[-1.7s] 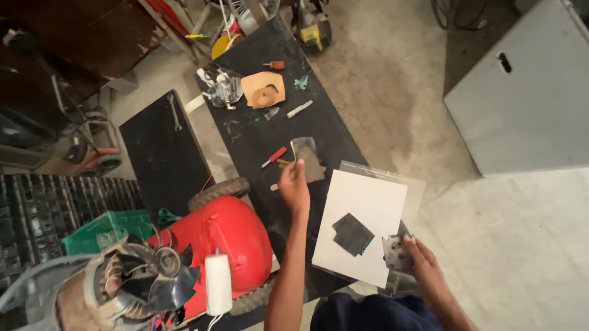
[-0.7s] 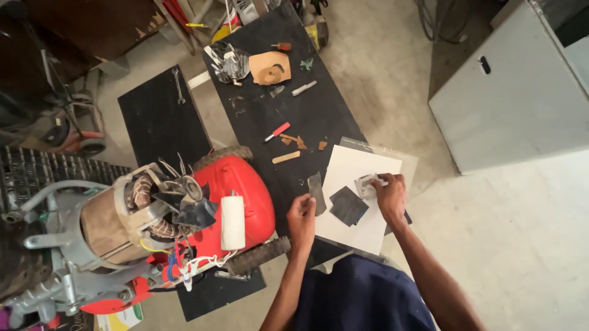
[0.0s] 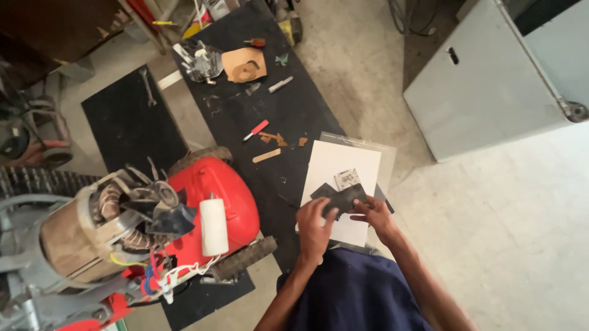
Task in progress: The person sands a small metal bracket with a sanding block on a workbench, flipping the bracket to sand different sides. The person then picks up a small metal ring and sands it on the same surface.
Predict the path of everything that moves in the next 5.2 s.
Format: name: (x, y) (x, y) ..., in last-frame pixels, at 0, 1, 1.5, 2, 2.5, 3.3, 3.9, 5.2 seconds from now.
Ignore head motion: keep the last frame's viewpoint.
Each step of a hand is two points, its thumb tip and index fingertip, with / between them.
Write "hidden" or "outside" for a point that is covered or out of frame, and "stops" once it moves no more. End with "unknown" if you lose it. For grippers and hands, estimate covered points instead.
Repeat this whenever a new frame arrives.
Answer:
square metal plate with holes: (347, 180) (347, 180) (347, 180) (345, 179) (340, 199) (337, 199) (335, 205) (328, 199)
larger dark sandpaper with brown backing: (347, 200) (331, 213) (329, 198) (328, 200) stops
left hand: (337, 208)/(331, 199) (326, 221)/(326, 207) (325, 199)/(320, 192) (327, 202)/(324, 200) (322, 234)/(325, 208) (319, 238)/(322, 209) (317, 226)/(317, 204) (315, 203)/(307, 188)
right hand: (352, 200)/(350, 200) (328, 223)/(335, 200) (330, 202)/(342, 201) (339, 192)/(347, 179) (337, 214)/(336, 197) (336, 215)/(333, 200) (337, 221)/(330, 207) (330, 216)/(325, 204)

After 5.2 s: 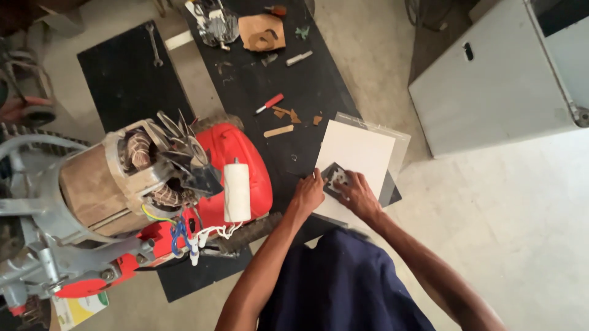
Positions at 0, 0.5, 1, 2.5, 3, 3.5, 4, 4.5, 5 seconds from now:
square metal plate with holes: (339, 179) (353, 188) (366, 156) (375, 154) stops
larger dark sandpaper with brown backing: (333, 179) (337, 180) (341, 179) (343, 189) (381, 196) (375, 171) (346, 175) (339, 187) (345, 185)
smaller dark sandpaper with blue edge: hidden hidden hidden (345, 168) (338, 173) (331, 163) (318, 140) stops
left hand: (324, 184)/(316, 168) (326, 183)/(318, 177) (339, 184)/(344, 171) (342, 183)/(340, 166) (367, 186)/(361, 179) (338, 172)/(325, 161) (342, 172)/(340, 170) (347, 209)/(344, 190) (346, 221)/(345, 201)
right hand: (338, 197)/(335, 185) (352, 203)/(349, 189) (360, 169)/(372, 152) (370, 183)/(368, 175) (382, 195)/(380, 190) (381, 168)/(384, 151) (349, 199)/(338, 183) (356, 192)/(355, 186) (360, 167)/(375, 150)

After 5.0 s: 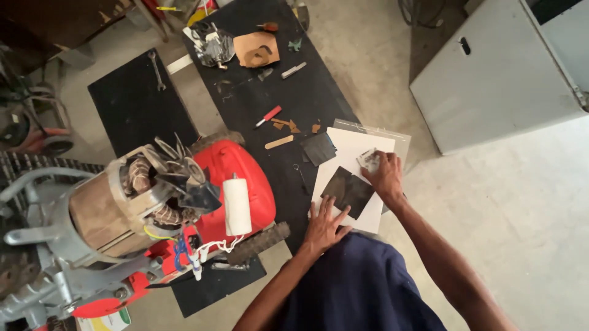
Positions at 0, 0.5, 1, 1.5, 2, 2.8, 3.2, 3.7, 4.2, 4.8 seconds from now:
square metal plate with holes: (370, 160) (347, 189) (343, 187) (344, 187) (345, 193) (341, 188) (346, 191) (342, 193) stops
left hand: (351, 227)/(349, 207) (349, 234)/(349, 208) (348, 237)/(349, 212) (342, 235)/(346, 215) (345, 217)/(332, 192) (353, 217)/(326, 188) (351, 216)/(325, 190) (350, 219)/(326, 190) stops
right hand: (362, 172)/(375, 154) (343, 201)/(346, 189) (341, 195)/(349, 180) (344, 198)/(355, 180) (341, 205)/(354, 188) (339, 204)/(348, 182) (343, 203)/(347, 190) (340, 206)/(342, 192) stops

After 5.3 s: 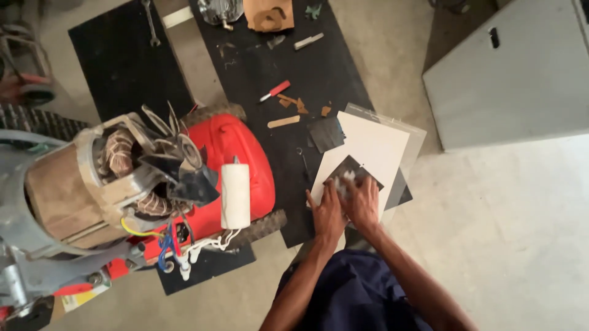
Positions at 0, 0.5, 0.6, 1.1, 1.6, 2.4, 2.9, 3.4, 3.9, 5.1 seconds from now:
square metal plate with holes: (346, 184) (349, 180) (348, 188) (347, 187) (347, 181) (347, 183) (350, 188) (393, 188) (456, 253) (448, 249)
right hand: (339, 195)/(343, 182) (340, 189)/(345, 174) (341, 198)/(346, 182) (339, 198)/(343, 184) (341, 193)/(346, 181) (341, 199)/(344, 184) (341, 201)/(361, 179) (395, 191)/(392, 184) (454, 234)/(419, 218) (474, 259)/(412, 213)

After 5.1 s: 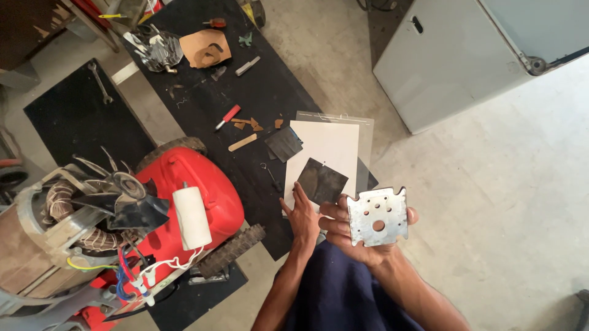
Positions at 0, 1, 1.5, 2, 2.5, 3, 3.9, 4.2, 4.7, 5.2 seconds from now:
square metal plate with holes: (377, 217) (373, 218) (371, 217) (372, 211) (370, 213) (343, 188) (320, 182) stops
right hand: (398, 219)/(344, 194) (416, 217)/(340, 197) (412, 215)/(340, 195) (405, 202)/(334, 189) (395, 210)/(333, 195) (354, 175)/(333, 181) (314, 194)/(325, 174) (308, 188)/(328, 169) (311, 196)/(324, 173) (314, 191)/(324, 169)

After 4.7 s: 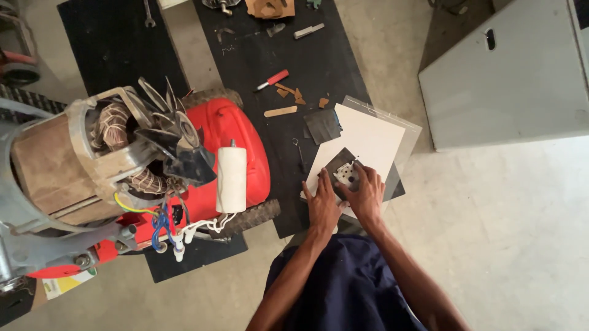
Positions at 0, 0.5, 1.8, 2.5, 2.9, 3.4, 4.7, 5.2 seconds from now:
right hand: (336, 186)/(355, 166) (340, 181)/(356, 162) (344, 188)/(358, 168) (336, 193)/(350, 171) (338, 187)/(353, 166) (340, 187)/(355, 166) (339, 197)/(351, 173) (342, 197)/(355, 174)

